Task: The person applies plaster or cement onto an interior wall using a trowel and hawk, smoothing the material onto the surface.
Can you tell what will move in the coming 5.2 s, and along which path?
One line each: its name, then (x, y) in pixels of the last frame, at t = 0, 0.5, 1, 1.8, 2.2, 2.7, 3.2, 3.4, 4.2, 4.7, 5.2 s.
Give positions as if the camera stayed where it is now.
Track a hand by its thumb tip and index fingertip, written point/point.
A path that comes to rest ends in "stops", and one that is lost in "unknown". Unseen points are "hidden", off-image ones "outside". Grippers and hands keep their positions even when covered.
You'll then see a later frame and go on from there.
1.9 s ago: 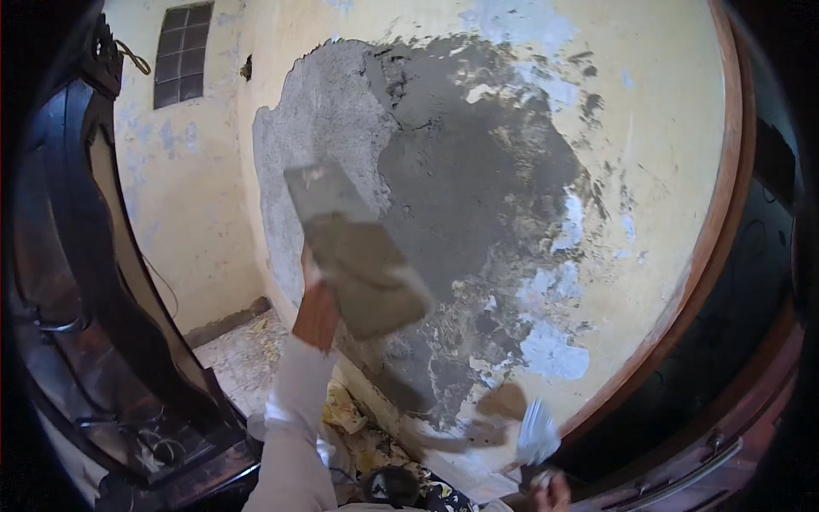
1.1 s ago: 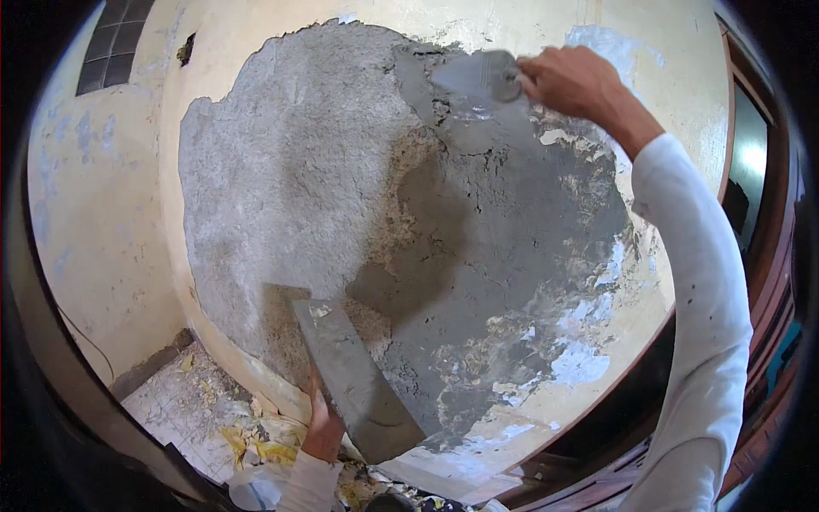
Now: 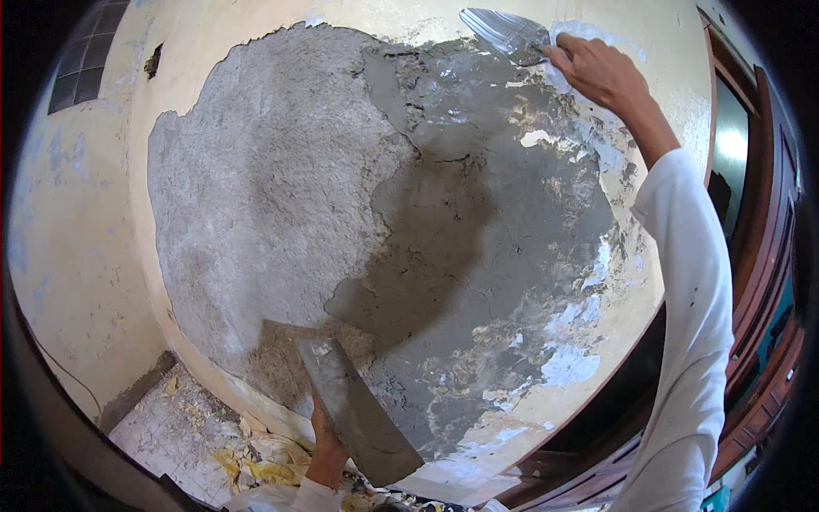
rectangular plastering float: (358, 412) (354, 329) (331, 77) (464, 143) (537, 238) (401, 87) (404, 70) (415, 98) (459, 313) (439, 391) (376, 408)
pointed steel trowel: (509, 35) (577, 128) (577, 373) (594, 372) (606, 379) (607, 397) (615, 401) (610, 394) (589, 410) (628, 205) (530, 21)
left hand: (316, 388)/(341, 381) (304, 305)/(332, 301) (303, 31)/(303, 50) (491, 101)/(441, 97) (540, 245)/(509, 240) (402, 46)/(362, 50) (424, 45)/(382, 34) (433, 82)/(392, 65) (476, 334)/(456, 314) (441, 401)/(423, 391) (345, 398)/(361, 392)
right hand: (549, 48)/(566, 50) (624, 191)/(628, 192) (592, 413)/(580, 421) (603, 409)/(586, 415) (611, 420)/(596, 422) (607, 443)/(592, 443) (612, 443)/(594, 446) (609, 433)/(590, 437) (599, 441)/(584, 444) (657, 274)/(645, 279) (570, 31)/(586, 36)

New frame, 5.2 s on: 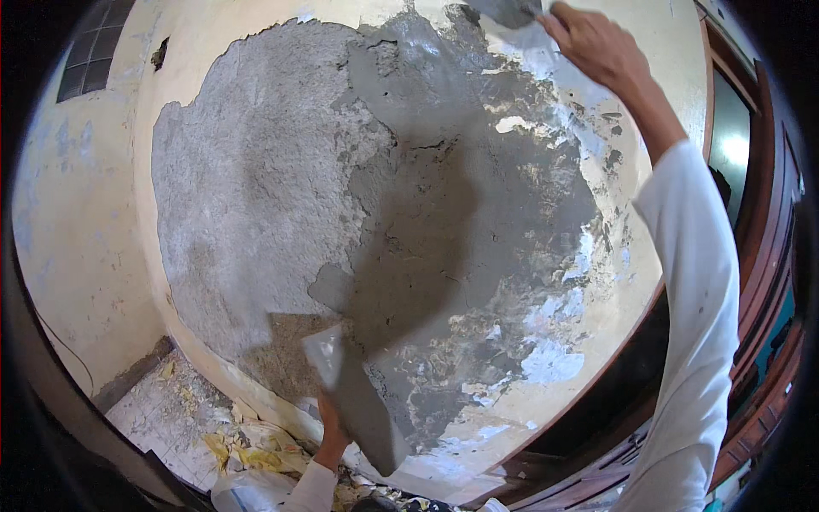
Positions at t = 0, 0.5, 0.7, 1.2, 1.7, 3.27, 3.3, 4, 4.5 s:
rectangular plastering float: (356, 397) (338, 420) (342, 419) (393, 394) (398, 394) (338, 412) (344, 413) (337, 299) (372, 147)
pointed steel trowel: (505, 10) (477, 45) (491, 83) (533, 229) (493, 149) (402, 407) (401, 394) (464, 429) (500, 427)
left hand: (325, 384)/(342, 379) (314, 416)/(329, 411) (320, 417)/(334, 411) (362, 384)/(380, 376) (380, 372)/(401, 369) (303, 392)/(333, 380) (309, 397)/(340, 384) (288, 270)/(309, 264) (363, 93)/(353, 112)
right hand: (545, 17)/(565, 23) (524, 42)/(549, 45) (543, 81)/(563, 84) (582, 241)/(597, 231) (534, 184)/(552, 186) (456, 431)/(458, 421) (456, 426)/(455, 416) (461, 455)/(471, 440) (493, 468)/(498, 458)

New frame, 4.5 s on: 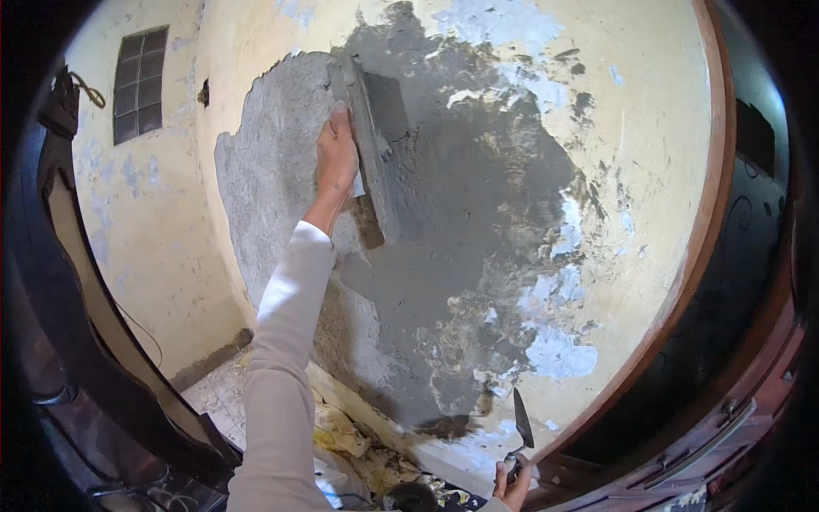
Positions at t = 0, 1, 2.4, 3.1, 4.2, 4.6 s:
rectangular plastering float: (366, 148) (508, 181) (431, 264) (432, 95) (408, 398) (406, 187)
pointed steel trowel: (522, 422) (533, 417) (527, 434) (570, 452) (587, 473) (596, 459)
left hand: (338, 107)/(349, 121) (510, 154)/(472, 159) (457, 299)/(440, 276) (456, 61)/(424, 42) (424, 424)/(422, 405) (425, 212)/(402, 184)
right hand: (504, 466)/(515, 456) (521, 466)/(529, 456) (486, 474)/(501, 468) (521, 485)/(534, 484) (536, 504)/(548, 502) (541, 491)/(552, 488)

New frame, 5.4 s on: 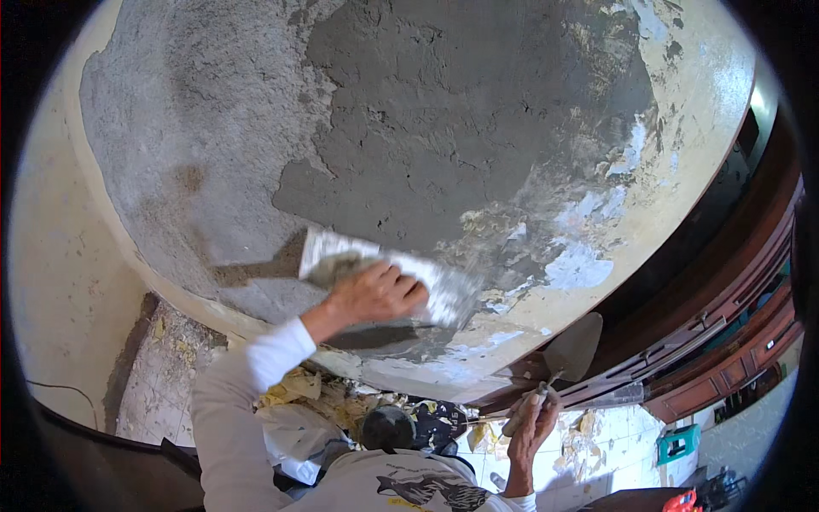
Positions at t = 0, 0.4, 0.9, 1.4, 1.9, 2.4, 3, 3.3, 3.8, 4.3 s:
rectangular plastering float: (389, 276) (381, 321) (376, 348) (383, 331) (397, 359) (360, 337) (341, 345) (348, 336) (339, 342) (341, 352)
pointed steel trowel: (573, 351) (520, 333) (470, 339) (429, 420) (421, 290) (447, 160) (477, 203) (414, 179) (424, 178) (424, 168)
left hand: (425, 308)/(410, 285) (352, 288)/(366, 289) (352, 320)/(376, 317) (353, 317)/(375, 315) (383, 327)/(398, 326) (362, 308)/(379, 305) (322, 320)/(340, 315) (323, 313)/(340, 308) (307, 326)/(323, 316) (313, 321)/(330, 317)
right hand: (538, 396)/(539, 389) (494, 385)/(504, 367) (489, 380)/(496, 359) (482, 434)/(477, 413) (464, 335)/(470, 309) (464, 258)/(459, 236) (477, 277)/(473, 272) (445, 255)/(455, 237) (453, 263)/(459, 254) (434, 242)/(439, 243)

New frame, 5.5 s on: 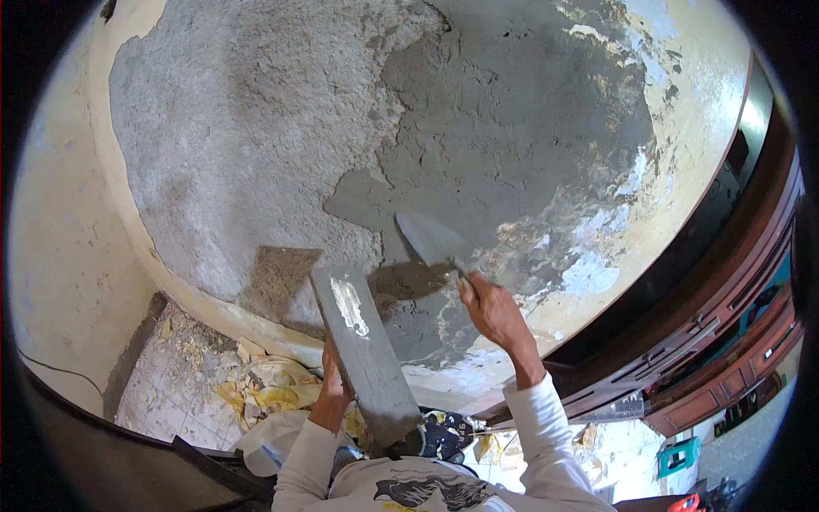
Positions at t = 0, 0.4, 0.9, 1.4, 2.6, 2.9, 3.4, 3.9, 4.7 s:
rectangular plastering float: (366, 352) (365, 339) (353, 296) (505, 48) outside outside (499, 80) (339, 279) (362, 337)
pointed steel trowel: (433, 241) (440, 219) (447, 264) (516, 317) (559, 363) (566, 371) (597, 300) hidden (598, 91)
left hand: (332, 333)/(349, 330) (331, 324)/(345, 316) (314, 270)/(326, 266) (533, 56)/(489, 25) unknown
right hand: (467, 284)/(470, 284) (467, 272)/(475, 274) (475, 316)/(477, 317) (523, 364)/(513, 369) (558, 402)/(549, 411) (562, 410)/(552, 415) (592, 353)/(580, 352) outside (653, 132)/(656, 131)

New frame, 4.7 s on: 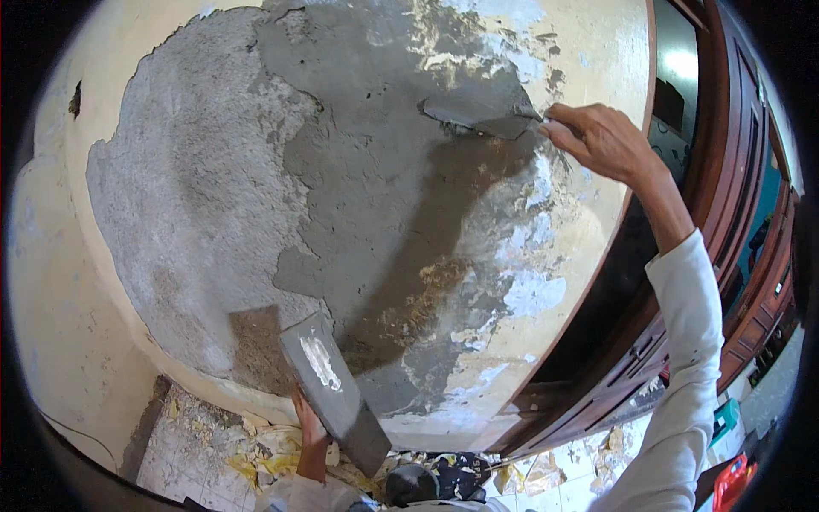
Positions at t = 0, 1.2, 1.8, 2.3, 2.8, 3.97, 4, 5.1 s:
rectangular plastering float: (334, 393) (345, 415) (345, 416) (356, 422) (336, 400) (340, 393) (340, 389) (332, 398)
pointed steel trowel: (480, 110) (414, 327) (396, 306) (348, 339) (385, 395) (399, 397) (397, 389) (424, 320)
left hand: (303, 379)/(307, 368) (320, 413)/(333, 400) (321, 419)/(338, 408) (321, 404)/(341, 399) (303, 385)/(318, 381) (310, 383)/(322, 374) (313, 379)/(325, 371) (306, 398)/(320, 388)
right hand: (546, 127)/(557, 124) (457, 359)/(464, 347) (429, 352)/(434, 338) (400, 359)/(395, 340) (424, 423)/(417, 405) (443, 419)/(438, 402) (439, 412)/(436, 394) (433, 366)/(434, 363)

